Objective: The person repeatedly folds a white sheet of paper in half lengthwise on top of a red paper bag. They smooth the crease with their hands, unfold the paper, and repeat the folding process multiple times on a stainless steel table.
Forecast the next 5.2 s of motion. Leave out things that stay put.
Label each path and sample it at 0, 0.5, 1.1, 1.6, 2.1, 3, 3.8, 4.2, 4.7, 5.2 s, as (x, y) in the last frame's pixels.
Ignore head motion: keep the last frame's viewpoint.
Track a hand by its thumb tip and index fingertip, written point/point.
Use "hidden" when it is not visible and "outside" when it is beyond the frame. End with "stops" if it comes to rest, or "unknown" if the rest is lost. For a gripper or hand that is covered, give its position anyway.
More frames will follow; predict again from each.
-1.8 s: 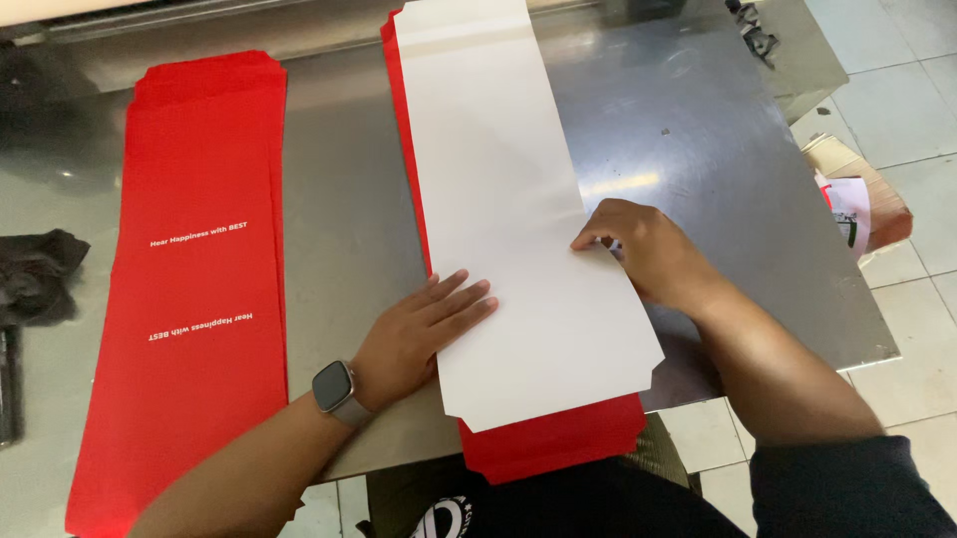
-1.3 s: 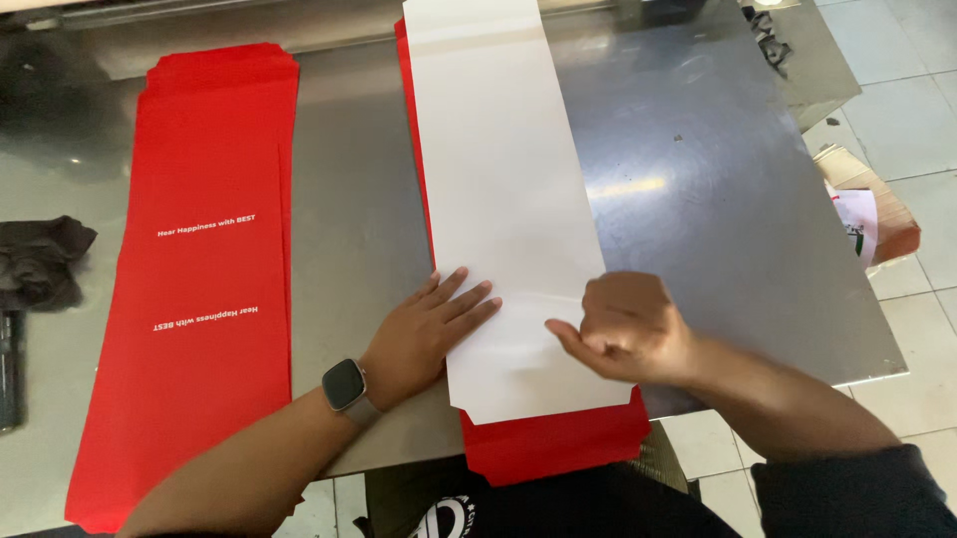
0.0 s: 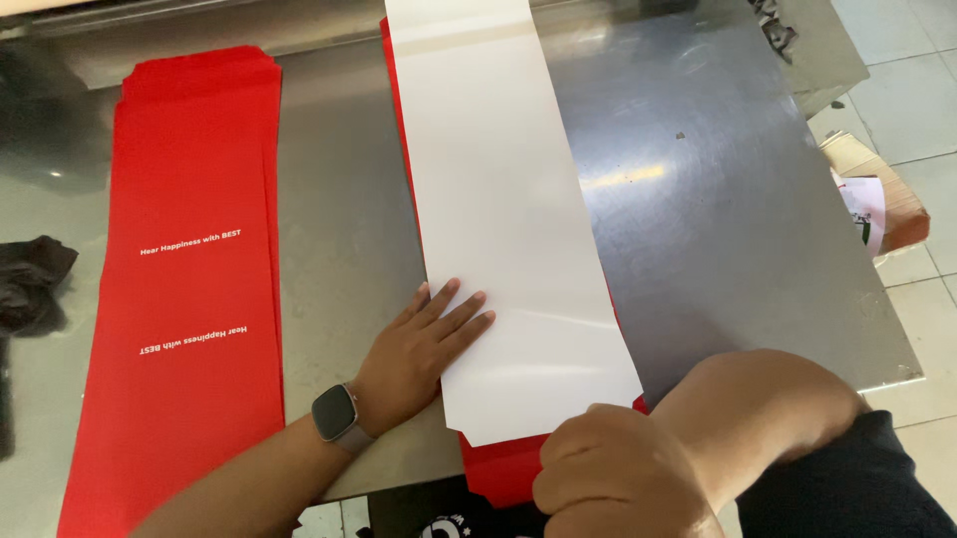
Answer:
long red and white printed sheet: (499, 202) (494, 197) (496, 198) (499, 201) (503, 199) (499, 174) (496, 163) stops
right hand: (568, 535)/(575, 534) (505, 517)/(594, 515) (704, 377)/(491, 326) (581, 183)/(570, 90) (569, 427)/(509, 355) (569, 375)/(516, 322) (580, 359)/(528, 317) (579, 361)/(529, 318) (580, 356)/(530, 315) (577, 351)/(528, 311)

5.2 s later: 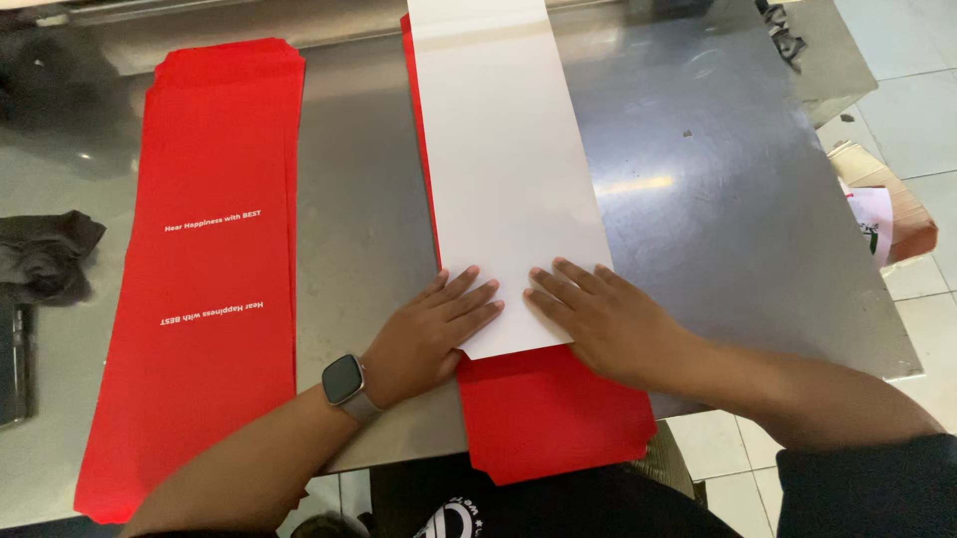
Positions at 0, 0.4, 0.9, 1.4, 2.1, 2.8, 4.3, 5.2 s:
long red and white printed sheet: (504, 149) (501, 140) (496, 119) (491, 102) (494, 79) stops
right hand: (578, 336)/(533, 296) (568, 325)/(529, 280) (552, 318)/(526, 277) (549, 318)/(525, 279) (874, 488)/(839, 457) (679, 458)/(673, 459) (568, 418)/(532, 357) (585, 475)/(525, 392)

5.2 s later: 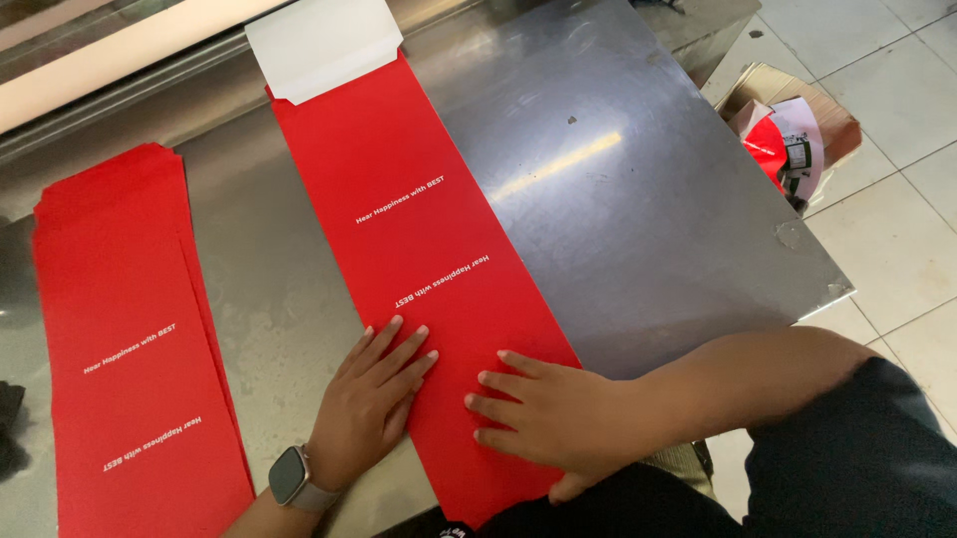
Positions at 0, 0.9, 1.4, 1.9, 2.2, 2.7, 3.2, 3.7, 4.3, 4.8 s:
long red and white printed sheet: (422, 244) (424, 243) (424, 244) (424, 246) (424, 250) (439, 272) (448, 251) (468, 281) (441, 229) (423, 216)
left hand: (415, 386)/(437, 354) (418, 387)/(438, 356) (423, 389)/(439, 356) (401, 460)/(427, 399) (395, 415)/(429, 404) (458, 451)/(463, 471) (436, 418)/(432, 424) (420, 412)/(426, 399) (418, 396)/(432, 356) (418, 388)/(429, 342)
right hand: (556, 503)/(476, 436) (532, 473)/(506, 458) (533, 499)/(515, 470) (502, 436)/(527, 420) (503, 364)/(494, 386) (480, 401)/(404, 406) (490, 374)/(473, 381) (551, 284)/(550, 278) (601, 310)/(500, 315) (569, 415)/(491, 389)

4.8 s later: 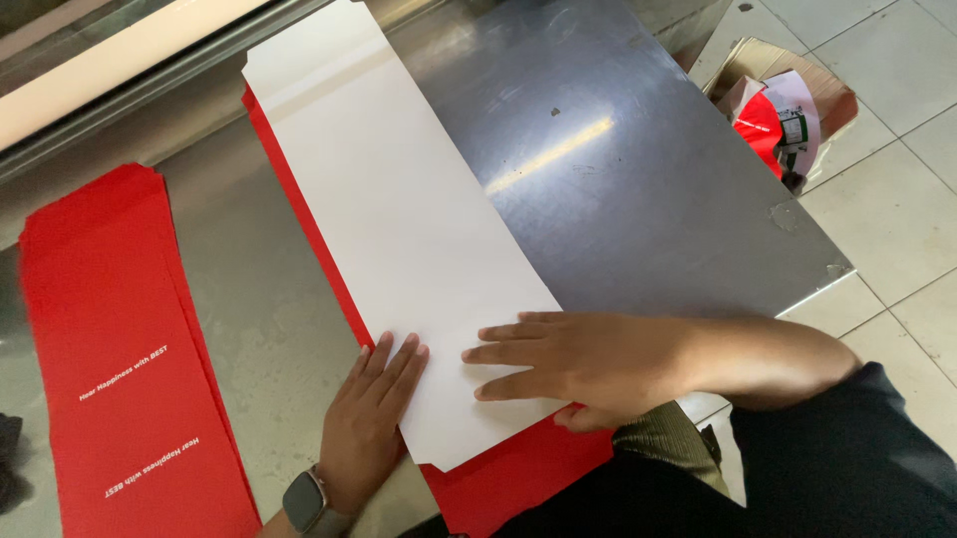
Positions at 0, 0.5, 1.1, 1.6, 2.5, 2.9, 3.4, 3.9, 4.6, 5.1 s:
long red and white printed sheet: (408, 221) (405, 207) (398, 192) (395, 193) (398, 198) stops
left hand: (414, 398)/(421, 351) (408, 394)/(423, 351) (397, 408)/(426, 353) (394, 426)/(435, 360) (394, 419)/(446, 363) (395, 420)/(446, 362) (402, 419)/(447, 363) (408, 421)/(447, 363) stops
right hand: (566, 419)/(483, 397) (539, 397)/(466, 387) (523, 363)/(462, 363) (523, 361)/(462, 356) (530, 377)/(466, 340) (526, 391)/(469, 338) (530, 396)/(469, 338) (522, 410)/(469, 337) (513, 410)/(469, 341) (513, 411)/(469, 339)

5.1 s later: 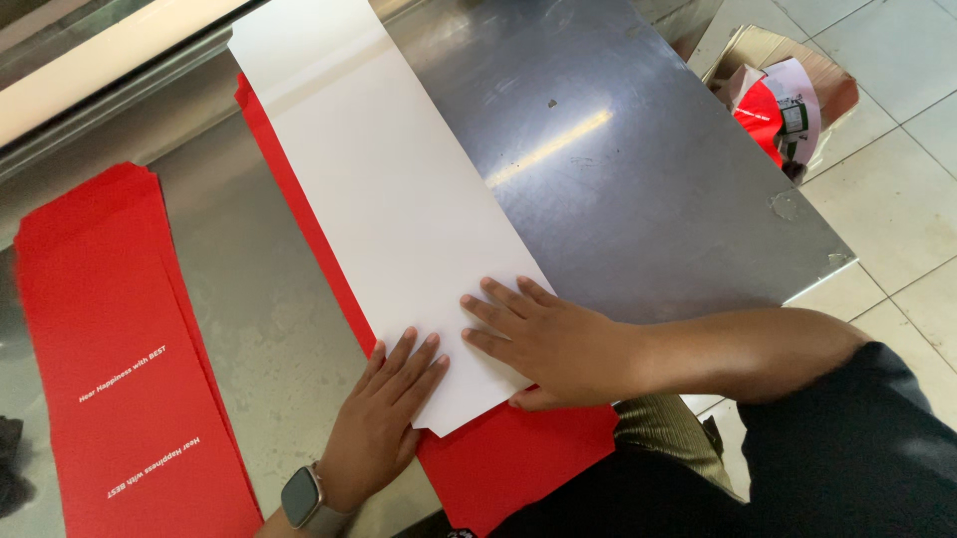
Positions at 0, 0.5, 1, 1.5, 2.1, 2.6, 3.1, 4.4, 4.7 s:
long red and white printed sheet: (396, 193) (398, 191) (394, 188) (388, 181) (373, 159) (360, 136) (332, 97) stops
left hand: (407, 421)/(446, 359) (407, 416)/(446, 358) (413, 412)/(446, 360) (427, 404)/(447, 361) (436, 403)/(448, 360) stops
right hand: (512, 405)/(466, 335) (510, 404)/(467, 335) (510, 395)/(465, 330) (508, 377)/(464, 324) (499, 365)/(458, 316) (495, 374)/(455, 316) (496, 378)/(453, 316) (532, 453)/(460, 371) (559, 476)/(452, 384)

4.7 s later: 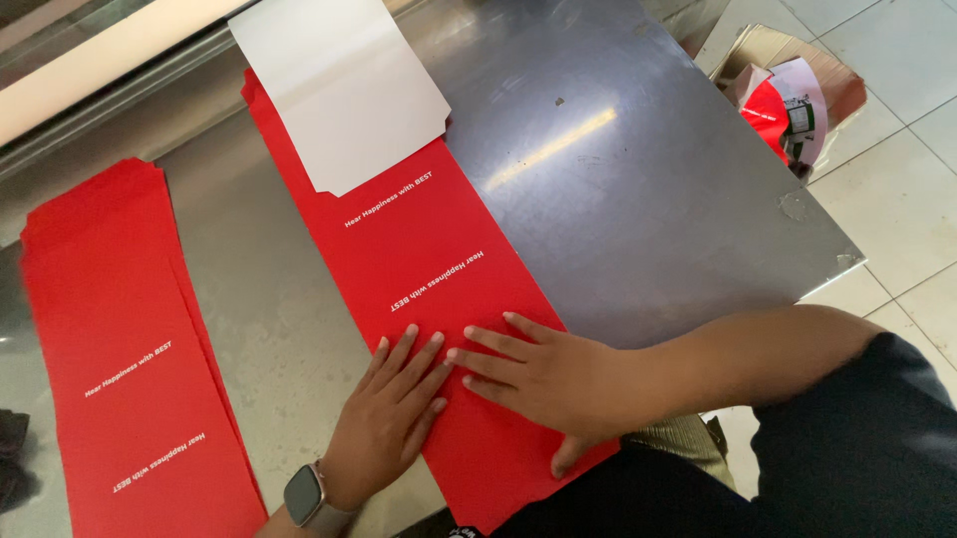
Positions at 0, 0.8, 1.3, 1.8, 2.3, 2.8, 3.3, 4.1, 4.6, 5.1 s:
long red and white printed sheet: (414, 244) (414, 243) (416, 243) (416, 241) (417, 243) (414, 248) (411, 254) (408, 256) (393, 255) (485, 323)
left hand: (443, 402)/(453, 357) (443, 401)/(455, 360) (444, 403)/(454, 361) (376, 511)/(432, 402) (428, 459)/(444, 417) (421, 445)/(444, 419) (415, 446)/(443, 425) (402, 413)/(448, 430) (393, 417)/(420, 406) (342, 408)/(372, 410)
right hand: (564, 476)/(459, 383) (554, 468)/(544, 454) (543, 458)/(549, 443) (528, 437)/(558, 429) (542, 431)/(553, 437) (517, 403)/(479, 418) (523, 410)/(476, 418) (466, 398)/(390, 406) (446, 390)/(428, 387) (583, 341)/(582, 324)

